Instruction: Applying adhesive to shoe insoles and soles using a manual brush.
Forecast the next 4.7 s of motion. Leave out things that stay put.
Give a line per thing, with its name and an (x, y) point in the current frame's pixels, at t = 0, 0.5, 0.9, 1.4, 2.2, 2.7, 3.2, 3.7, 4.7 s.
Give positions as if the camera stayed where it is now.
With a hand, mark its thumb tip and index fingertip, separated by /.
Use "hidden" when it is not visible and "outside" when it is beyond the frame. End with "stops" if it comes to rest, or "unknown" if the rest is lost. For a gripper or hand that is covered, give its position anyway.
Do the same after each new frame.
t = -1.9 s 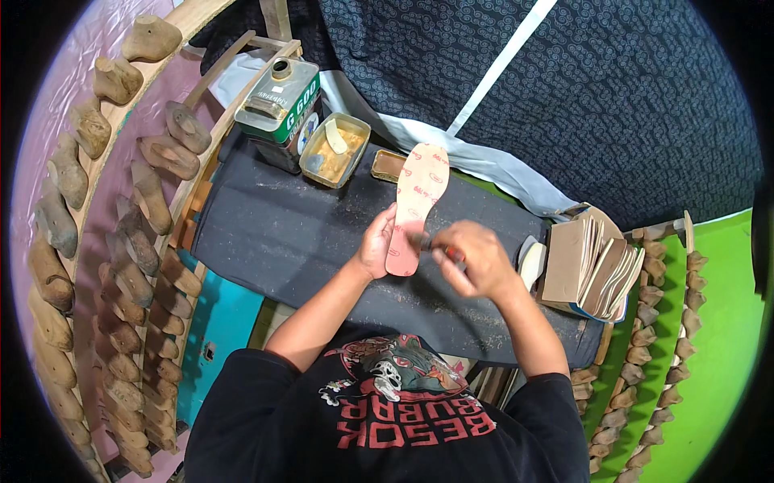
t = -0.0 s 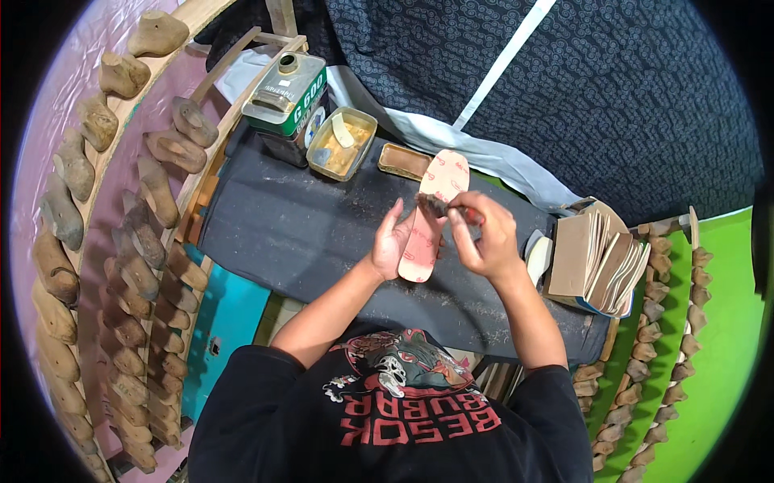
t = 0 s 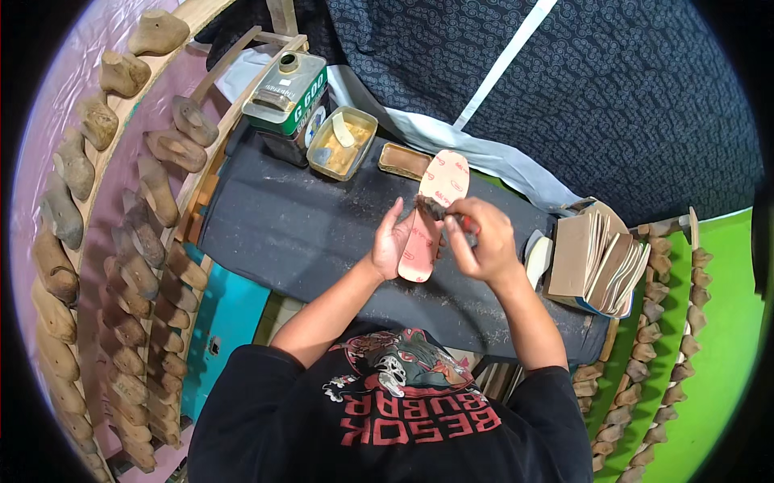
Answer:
glue brush with red-orange handle: (450, 216) (458, 211) (438, 234) (436, 249) (452, 227) (469, 206) (465, 204) (473, 202) (499, 206)
left hand: (395, 197)/(440, 203) (393, 198)/(441, 206) (382, 196)/(433, 200) (382, 200)/(436, 207) (392, 205)/(440, 212) (398, 212)/(444, 227) (391, 209)/(442, 225) (400, 211)/(448, 231) (409, 212)/(444, 226)
right hand: (455, 224)/(454, 214) (455, 219)/(459, 209) (443, 232)/(444, 225) (436, 247)/(438, 242) (455, 236)/(456, 228) (472, 212)/(477, 204) (469, 215)/(473, 207) (481, 210)/(484, 199) (517, 198)/(518, 196)

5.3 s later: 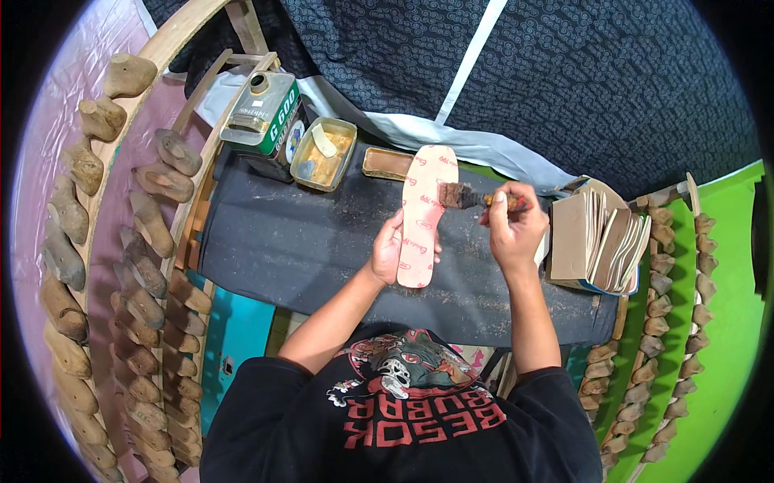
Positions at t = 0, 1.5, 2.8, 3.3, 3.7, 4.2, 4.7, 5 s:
red-printed shoe insole: (423, 216) (420, 199) (415, 198) (434, 212) (419, 202) (410, 215) (403, 213) (404, 205)
glue brush with red-orange handle: (480, 199) (447, 238) (451, 258) (457, 216) (462, 242) (442, 237) (436, 207) (429, 214)
left hand: (398, 209)/(435, 216) (396, 190)/(429, 187) (392, 190)/(424, 189) (408, 205)/(437, 200) (391, 195)/(422, 192) (384, 204)/(414, 200) (381, 203)/(412, 206) (382, 197)/(413, 195)
right hand: (495, 197)/(497, 196) (458, 228)/(461, 227) (464, 244)/(467, 244) (469, 211)/(473, 209) (475, 223)/(479, 224) (460, 222)/(464, 220) (456, 203)/(460, 201) (449, 216)/(455, 211)

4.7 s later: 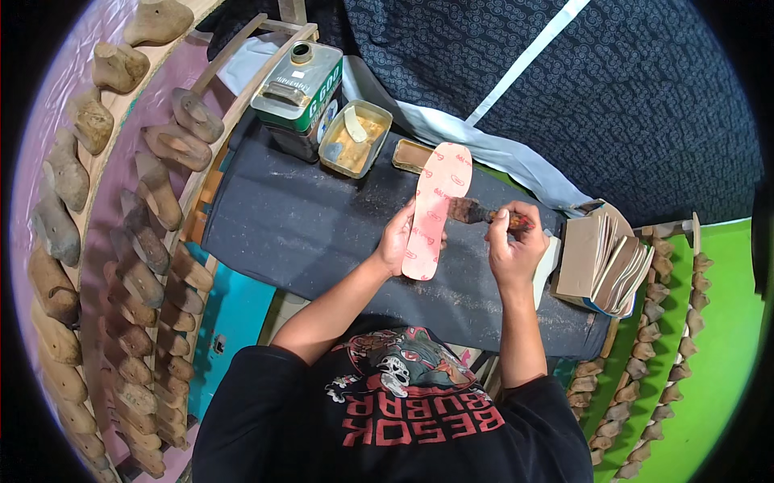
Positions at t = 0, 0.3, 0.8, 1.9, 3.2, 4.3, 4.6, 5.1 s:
red-printed shoe insole: (433, 211) (435, 203) (436, 196) (383, 241) (415, 332) (337, 434) (342, 441) (312, 431)
glue brush with red-orange handle: (486, 216) (479, 223) (449, 240) (445, 168) (433, 160) stops
left hand: (412, 199)/(443, 206) (415, 193)/(445, 195) (412, 183)/(443, 192) (368, 229)/(399, 239) (409, 329)/(418, 319) (353, 440)/(329, 431) (355, 446)/(333, 443) (320, 436)/(308, 435)
right hand: (495, 212)/(499, 210) (486, 223)/(493, 220) (466, 240)/(472, 239) (471, 162)/(464, 170) (438, 271)/(436, 283) (353, 419)/(330, 414) (357, 421)/(334, 420) (327, 416)/(307, 412)

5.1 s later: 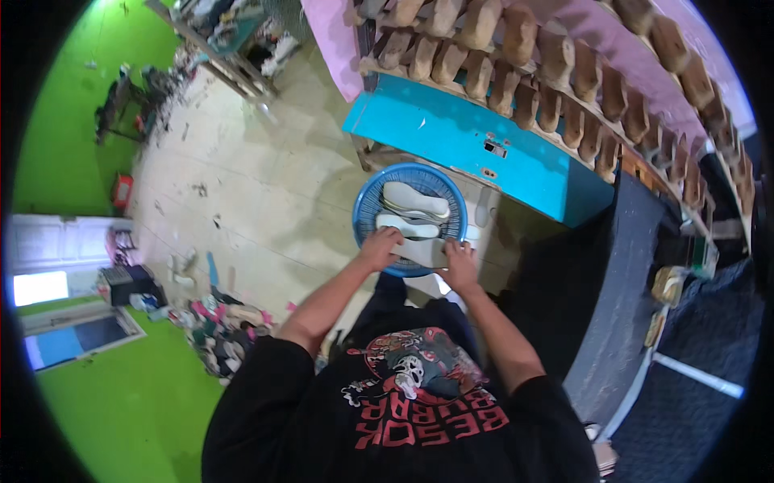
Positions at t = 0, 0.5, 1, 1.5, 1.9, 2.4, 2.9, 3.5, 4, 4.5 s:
red-printed shoe insole: (420, 252) (412, 233) (412, 228) (418, 227) (415, 225) (415, 225) (415, 225) (415, 225) (415, 225) hidden
left hand: (398, 259)/(402, 244) (393, 243)/(396, 230) (394, 241)/(395, 224) (402, 238)/(396, 221) (393, 266)/(401, 254) (413, 272)/(422, 261) (440, 233)/(450, 231) (488, 305)/(501, 306) (522, 325)/(531, 323) (596, 343)/(598, 343)
right hand: (439, 271)/(446, 249) (429, 254)/(430, 235) (427, 257)/(425, 239) (415, 260)/(422, 238) (447, 277)/(444, 262) (466, 303)/(468, 297) (459, 321)/(462, 316) (492, 332)/(494, 326) (526, 345)/(529, 337) (571, 356)/(572, 348)

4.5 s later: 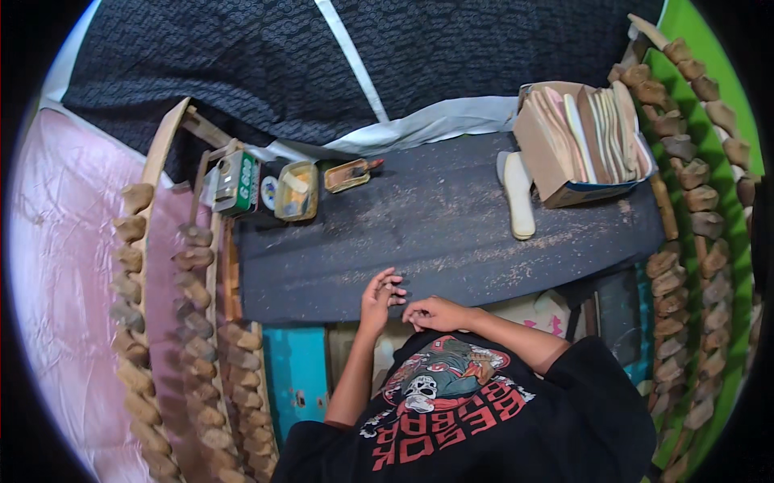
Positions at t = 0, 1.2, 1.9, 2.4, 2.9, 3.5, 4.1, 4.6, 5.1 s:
glue brush with red-orange handle: (366, 168) (366, 168) (366, 168) (366, 168) (366, 168) (355, 163) (365, 157) (360, 156) (364, 152)
cream red-printed shoe insole: (519, 194) (517, 189) (472, 192) (437, 225) (379, 255) (357, 252) (362, 247) stops
left hand: (391, 284)/(392, 270) (508, 233)/(501, 206) (469, 198)/(467, 195) (415, 205)/(451, 210) (353, 249)/(388, 236) (337, 245)/(368, 230) (344, 237)/(374, 225) stops
right hand: (415, 319)/(408, 319) (515, 229)/(529, 201) (479, 237)/(484, 201) (461, 221)/(462, 209) (390, 187)/(400, 168) (357, 151)/(360, 155) (366, 147)/(373, 148) (359, 148)/(368, 149) (364, 143)/(374, 146)

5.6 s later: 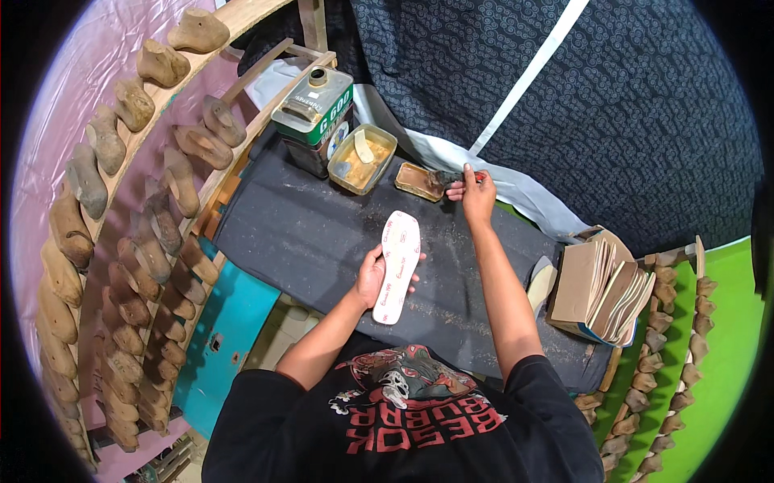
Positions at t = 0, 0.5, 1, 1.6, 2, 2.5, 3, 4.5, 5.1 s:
glue brush with red-orange handle: (457, 178) (476, 173) (474, 207) (446, 234) (448, 230) (463, 218) (465, 191) (478, 206) (465, 241)
cream red-printed shoe insole: (397, 267) (408, 257) (430, 264) (423, 264) (424, 267) (431, 271) (428, 268) (420, 254) (417, 251)
left hand: (380, 244)/(415, 245) (392, 233)/(424, 232) (415, 234)/(448, 243) (412, 235)/(445, 245) (414, 238)/(446, 251) (421, 243)/(451, 255) (420, 244)/(449, 256) (404, 228)/(438, 232) (400, 226)/(433, 227)
right hand: (467, 164)/(467, 175) (495, 164)/(487, 173) (472, 197)/(477, 195) (448, 227)/(456, 221) (453, 217)/(460, 213) (463, 205)/(472, 203) (463, 181)/(470, 181) (480, 198)/(484, 197) (472, 219)/(476, 219)

